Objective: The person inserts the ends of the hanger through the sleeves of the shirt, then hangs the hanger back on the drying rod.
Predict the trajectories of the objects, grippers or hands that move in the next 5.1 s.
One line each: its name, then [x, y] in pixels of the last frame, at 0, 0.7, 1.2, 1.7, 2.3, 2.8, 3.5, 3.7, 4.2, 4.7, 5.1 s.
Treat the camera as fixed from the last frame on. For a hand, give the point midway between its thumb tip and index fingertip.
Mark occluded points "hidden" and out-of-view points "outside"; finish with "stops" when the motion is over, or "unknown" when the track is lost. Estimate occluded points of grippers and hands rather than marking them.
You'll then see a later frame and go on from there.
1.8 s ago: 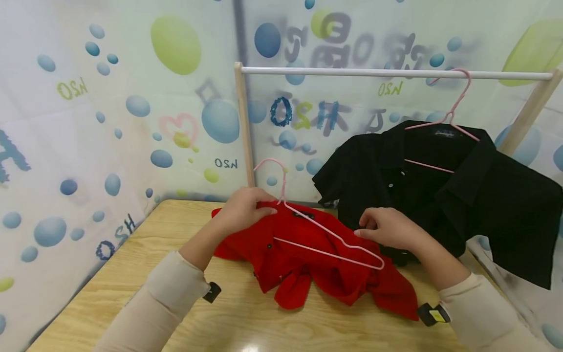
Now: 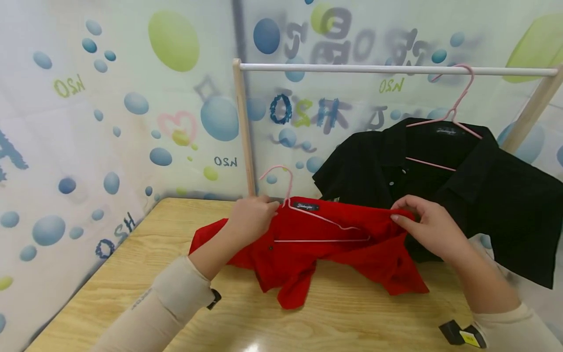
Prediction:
red shirt: [312, 244] [308, 252] [308, 254] [309, 256] [313, 255] [319, 260] [340, 253] [346, 250] [361, 240] [370, 228] [373, 214]
pink wire hanger: [289, 211] [294, 210] [292, 210] [303, 213] [303, 204] [321, 211] [352, 200] [363, 193] [387, 177] [404, 159] [405, 144]
left hand: [273, 212] [287, 214] [282, 214] [284, 219] [265, 210] [279, 215] [269, 201] [261, 192] [242, 173] [236, 160] [240, 148]
right hand: [387, 216] [321, 245] [341, 218] [338, 223] [356, 234] [372, 248] [406, 239] [415, 234] [439, 222] [457, 206] [460, 189]

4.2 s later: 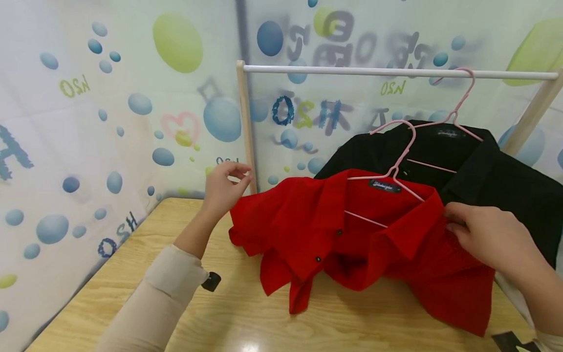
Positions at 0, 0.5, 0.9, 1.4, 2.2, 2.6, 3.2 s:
red shirt: [362, 241] [372, 228] [374, 215] [370, 200] [343, 193] [341, 198] hidden
pink wire hanger: [389, 178] [405, 161] [406, 145] [396, 116] [357, 106] [351, 113] hidden
left hand: [245, 174] [239, 160] [243, 149] stops
right hand: [440, 223] [458, 207] [461, 191] [454, 159] [410, 134] [405, 139] unknown

